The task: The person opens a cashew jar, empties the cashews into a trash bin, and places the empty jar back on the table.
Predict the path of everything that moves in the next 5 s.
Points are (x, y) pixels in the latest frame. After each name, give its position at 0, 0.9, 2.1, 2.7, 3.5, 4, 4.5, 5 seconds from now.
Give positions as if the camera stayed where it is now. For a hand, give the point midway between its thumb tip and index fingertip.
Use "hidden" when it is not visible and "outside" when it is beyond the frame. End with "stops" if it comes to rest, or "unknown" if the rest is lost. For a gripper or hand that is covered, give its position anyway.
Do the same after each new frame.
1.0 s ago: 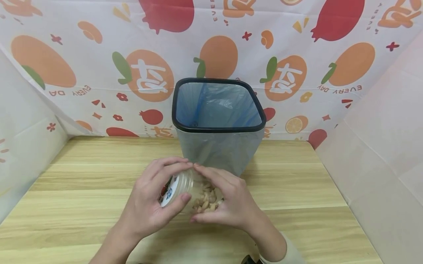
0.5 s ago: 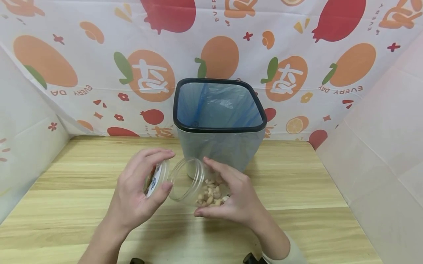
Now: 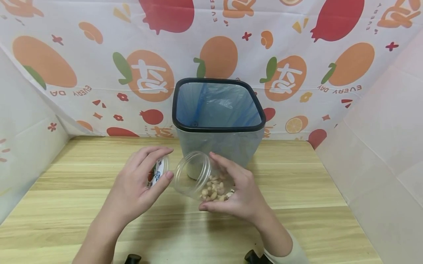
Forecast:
clear plastic jar: (206, 182) (212, 177) (212, 175) (211, 176) (211, 176) (212, 175) (214, 175) (215, 174)
round jar lid with printed label: (157, 172) (155, 176) (157, 185) (154, 188) (154, 189) (153, 190) (151, 192) (151, 192)
bunch of cashews: (215, 190) (220, 188) (220, 186) (219, 187) (219, 187) (220, 186) (223, 186) (224, 186)
left hand: (161, 164) (161, 174) (159, 187) (157, 191) (157, 193) (158, 191) (158, 158) (173, 133)

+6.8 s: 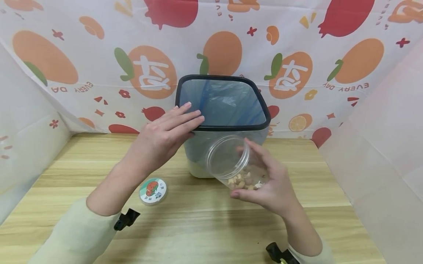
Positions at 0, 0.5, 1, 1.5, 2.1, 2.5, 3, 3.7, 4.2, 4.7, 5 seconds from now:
clear plastic jar: (238, 164) (264, 143) (274, 122) (274, 112) (273, 98) (265, 94) stops
bunch of cashews: (243, 180) (268, 161) (276, 138) (278, 126) (281, 112) (278, 106) (278, 101) (273, 97) stops
right hand: (227, 168) (253, 149) (263, 126) (262, 111) (258, 99) (251, 94) (248, 94) (242, 92) stops

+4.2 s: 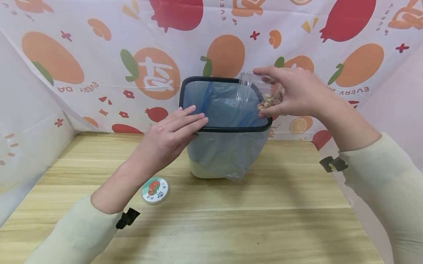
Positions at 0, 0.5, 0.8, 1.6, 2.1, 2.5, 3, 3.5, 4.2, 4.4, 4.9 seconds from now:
clear plastic jar: (262, 93) (265, 94) (265, 95) (262, 96) (257, 94) (256, 94) (255, 94) (252, 92) (251, 92) (250, 92) (246, 89)
bunch of cashews: (271, 100) (273, 102) (273, 101) (262, 104) (259, 102) (256, 101) (257, 100) (254, 99) hidden hidden hidden
right hand: (246, 94) (248, 96) (247, 95) (245, 97) (242, 94) (242, 94) (242, 94) (239, 94) (238, 94) (238, 93) (236, 88)

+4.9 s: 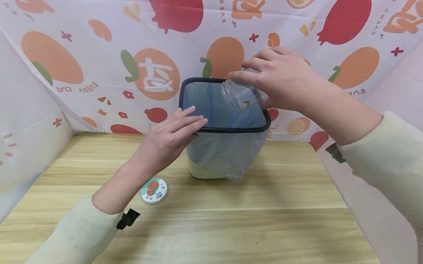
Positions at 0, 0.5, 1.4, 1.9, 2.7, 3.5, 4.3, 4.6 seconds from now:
clear plastic jar: (245, 90) (245, 89) (253, 94) (271, 88) (294, 104) (301, 139) (283, 159) (277, 165)
right hand: (236, 90) (235, 83) (241, 94) (258, 90) (284, 100) (293, 131) (274, 154) (269, 160)

